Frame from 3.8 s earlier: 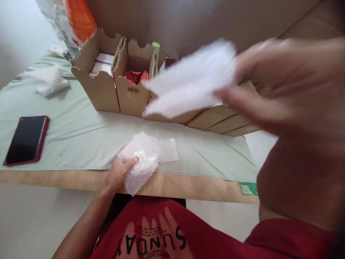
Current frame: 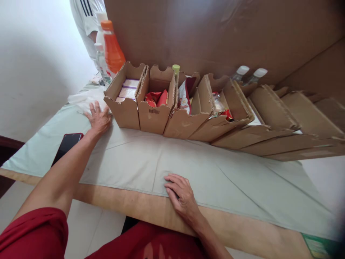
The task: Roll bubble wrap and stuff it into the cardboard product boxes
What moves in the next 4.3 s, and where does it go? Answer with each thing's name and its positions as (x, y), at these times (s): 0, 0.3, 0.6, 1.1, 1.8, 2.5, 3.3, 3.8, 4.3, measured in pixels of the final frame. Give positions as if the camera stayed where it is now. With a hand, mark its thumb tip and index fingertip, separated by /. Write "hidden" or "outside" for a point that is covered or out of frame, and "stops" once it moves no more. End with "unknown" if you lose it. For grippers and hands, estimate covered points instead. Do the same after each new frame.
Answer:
stack of bubble wrap sheets: (93, 103) (92, 106) (95, 115) stops
cardboard box with red snack packets: (329, 124) (329, 124) (329, 124) (329, 124) (329, 124) (323, 142) outside (287, 185) (241, 183)
left hand: (110, 116)/(108, 106) (111, 113)/(102, 104) (137, 156)/(128, 140) (173, 184)/(169, 169) (172, 185)/(173, 168) (170, 186)/(172, 169) (175, 185)/(169, 169) (226, 209)/(219, 180) (220, 199)/(206, 182)
right hand: (170, 187)/(165, 187) (169, 188)/(164, 189) (165, 191)/(162, 192) (263, 195)/(252, 190) (300, 141)/(287, 137) (340, 155)/(325, 150) outside outside (323, 223)/(285, 203)

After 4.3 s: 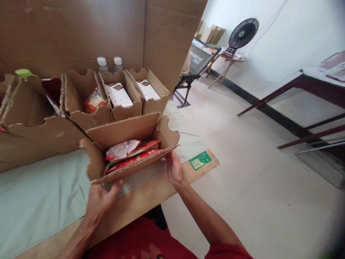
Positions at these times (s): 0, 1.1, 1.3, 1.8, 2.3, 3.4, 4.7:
cardboard box with red snack packets: (132, 153) (110, 177) (113, 162) (130, 138) (122, 156) (146, 124) (146, 124)
left hand: (120, 176)/(114, 168) (92, 207)/(91, 208) (99, 194)/(96, 187) (112, 171)/(104, 157) (104, 183)/(103, 182) (62, 231)/(78, 205) outside
right hand: (172, 149)/(163, 147) (141, 179)/(142, 178) (143, 168)/(143, 161) (152, 149)/(154, 141) (144, 168)/(146, 161) (94, 181)/(85, 177) (102, 190)/(104, 186)

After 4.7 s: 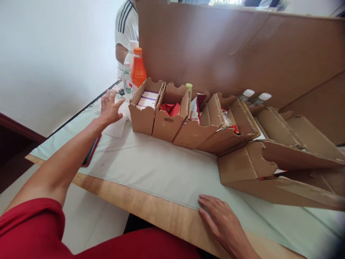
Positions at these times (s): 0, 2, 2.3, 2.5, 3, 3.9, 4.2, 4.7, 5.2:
long bubble wrap strip: hidden (188, 241) (200, 200) (211, 203) (208, 202) (202, 204) (200, 192) (195, 191) (193, 190)
left hand: (124, 112)/(123, 102) (184, 202)/(177, 202) (175, 184)/(166, 178) (184, 189)/(183, 170) (180, 199)/(182, 182) (189, 179)/(198, 173) (184, 221)/(189, 211) (185, 217)/(188, 202) (184, 208)/(186, 195)
right hand: (203, 207)/(197, 201) outside (244, 215)/(240, 207) (243, 213)/(236, 200) (237, 221)/(237, 208) (202, 244)/(194, 226) (211, 233)/(200, 213) (196, 214)/(189, 209) (197, 212)/(192, 204)

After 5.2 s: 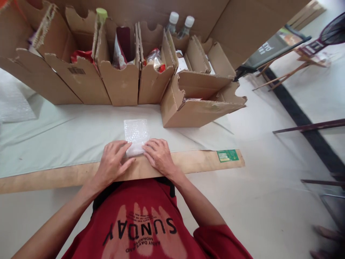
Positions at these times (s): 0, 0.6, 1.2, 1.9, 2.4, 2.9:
cardboard box with red snack packets: (199, 101) (199, 101) (199, 101) (209, 100) (211, 100) (197, 108)
long bubble wrap strip: (136, 138) (137, 137) (180, 152) (216, 95) (211, 102) (211, 102)
left hand: (131, 155)/(132, 145) (129, 147)/(125, 142) (164, 153)/(168, 137) (184, 114)/(199, 110) (183, 121)/(182, 90) (171, 126)/(165, 111)
right hand: (144, 153)/(141, 149) (140, 140)/(137, 137) (186, 152)/(181, 153) (217, 97)/(215, 98) (260, 94)/(258, 87) (217, 122)/(210, 117)

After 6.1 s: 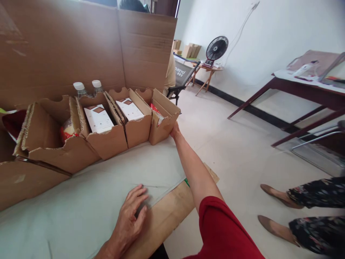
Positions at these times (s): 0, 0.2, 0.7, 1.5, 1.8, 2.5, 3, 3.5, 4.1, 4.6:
cardboard box with red snack packets: (163, 117) (157, 112) (157, 112) (157, 112) (157, 112) (157, 112) (157, 112) (157, 112) hidden hidden
cardboard box with white carton: (132, 115) (132, 115) (139, 129) (145, 151) (147, 141) stops
left hand: (143, 205)/(150, 197) (143, 206)/(150, 198) (128, 219)/(135, 212) (124, 203)/(112, 181) (110, 211)/(107, 187) outside outside outside outside outside
right hand: (167, 111)/(166, 112) (193, 113)/(186, 114) (152, 145)/(148, 146) (162, 162)/(164, 151) (164, 173)/(167, 168) outside outside outside unknown

